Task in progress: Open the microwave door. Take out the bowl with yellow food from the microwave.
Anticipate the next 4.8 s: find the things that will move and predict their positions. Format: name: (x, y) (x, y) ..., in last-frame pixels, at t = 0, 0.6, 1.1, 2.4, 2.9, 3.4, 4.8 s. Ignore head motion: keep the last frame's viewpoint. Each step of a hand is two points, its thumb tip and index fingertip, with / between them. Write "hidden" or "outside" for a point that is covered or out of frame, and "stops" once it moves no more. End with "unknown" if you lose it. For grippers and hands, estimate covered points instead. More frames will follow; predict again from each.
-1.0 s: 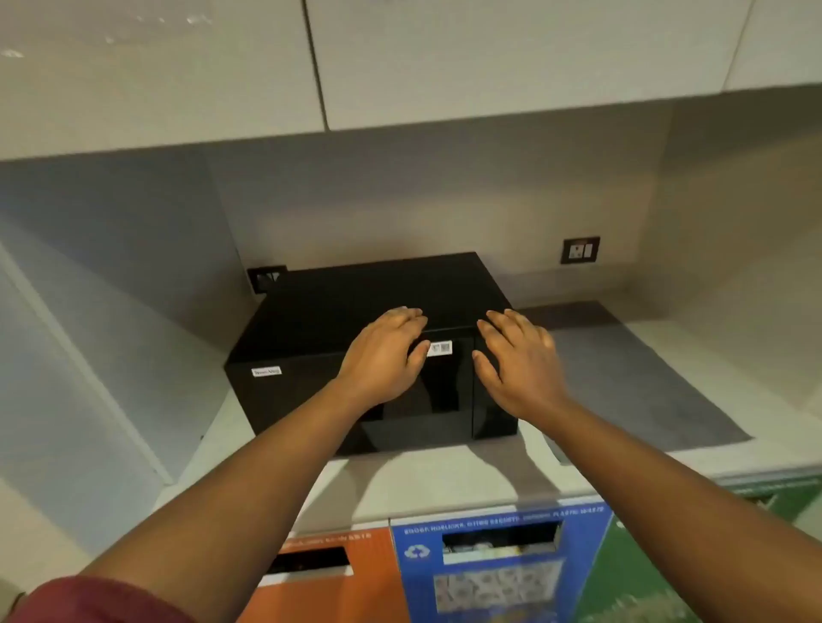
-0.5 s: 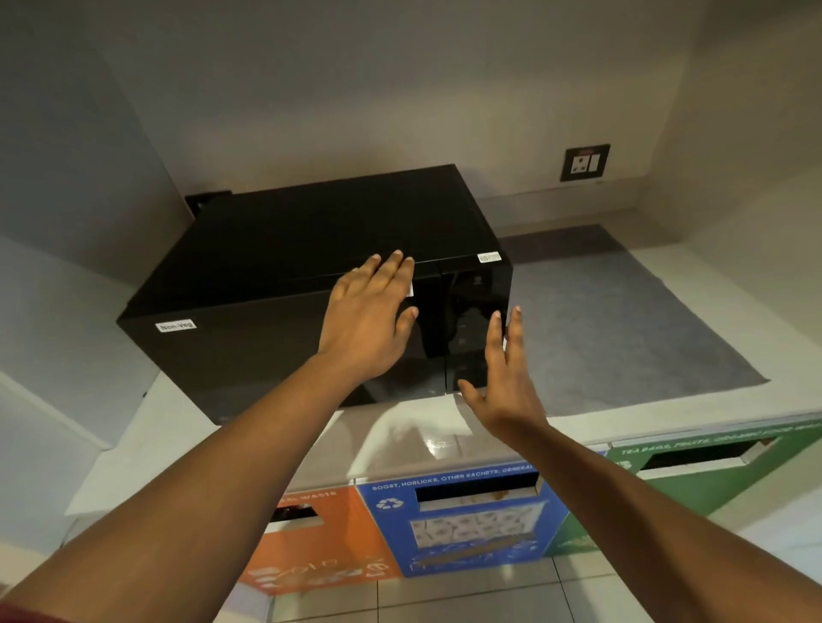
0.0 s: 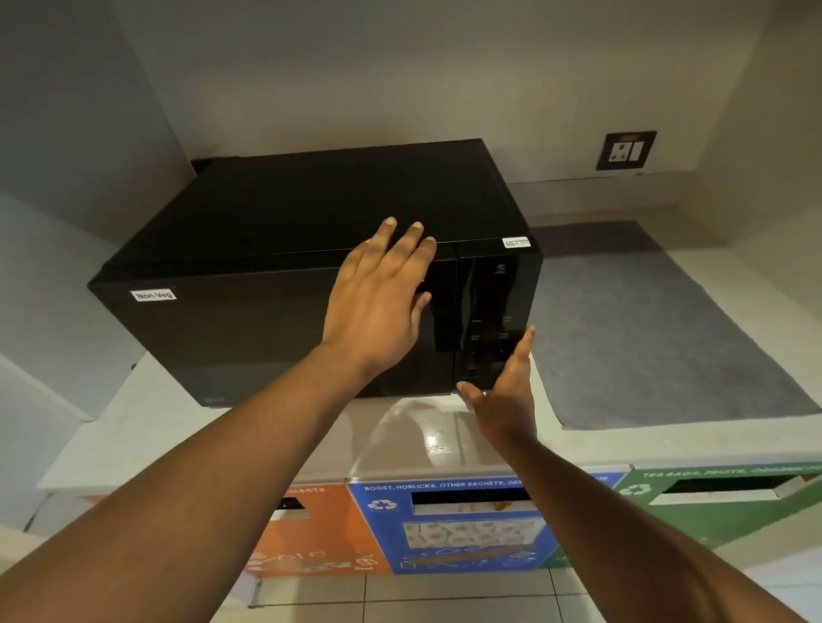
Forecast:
black microwave door: (289, 334) (290, 350) (285, 390) (66, 531) (132, 435) stops
glass bowl of yellow food: hidden hidden hidden (321, 292) (321, 292) (321, 292) (356, 379)
left hand: (422, 291)/(424, 238) (437, 305)/(427, 267) (373, 334)/(385, 311) (73, 365)/(52, 302) (221, 336)/(210, 303) (277, 274)/(286, 272) (312, 367)/(313, 353)
right hand: (459, 382)/(525, 324) (455, 382)/(517, 333) (446, 298)/(471, 238) (415, 303)/(434, 240) (346, 317)/(351, 281) (354, 276)/(350, 271) (389, 362)/(396, 341)

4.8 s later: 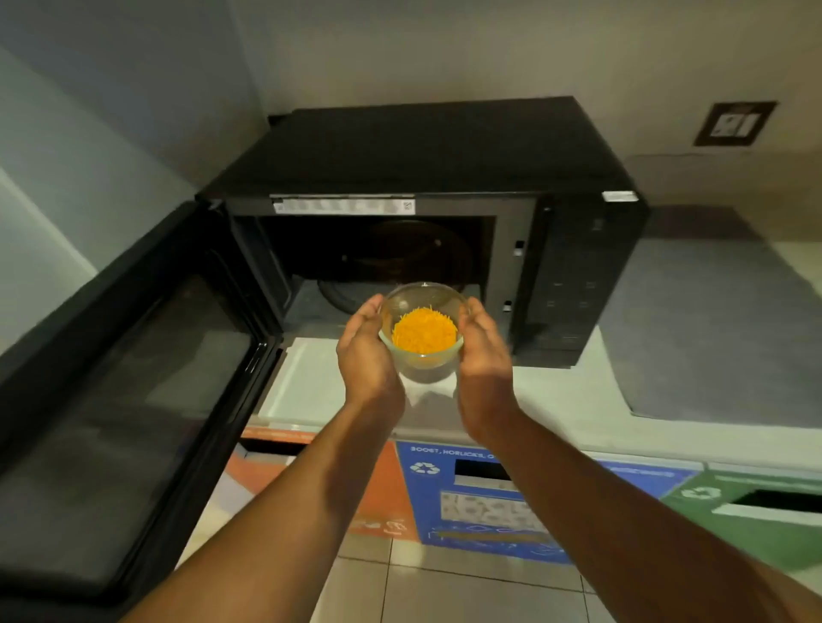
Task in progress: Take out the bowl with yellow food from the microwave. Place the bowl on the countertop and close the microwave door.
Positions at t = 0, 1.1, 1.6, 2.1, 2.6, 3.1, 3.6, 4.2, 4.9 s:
black microwave door: (122, 411) (122, 411) (122, 411) (122, 411) (122, 411) (162, 405) (269, 397) (356, 304) (350, 278)
glass bowl of yellow food: (424, 331) (771, 342) (762, 340) stops
left hand: (382, 314)/(383, 300) (734, 320)/(732, 310) (738, 318)/(724, 317) (733, 328)/(738, 307) (451, 220)/(465, 171) (180, 260)/(166, 202) (254, 244)/(235, 198) (445, 222)/(447, 185) (457, 210)/(465, 166)
right hand: (463, 316)/(468, 298) outside/(811, 333) outside/(811, 330) (812, 304)/(821, 280) (598, 210)/(601, 185) (572, 219)/(590, 191) (564, 235)/(572, 193) (520, 184)/(526, 194) (478, 219)/(504, 183)

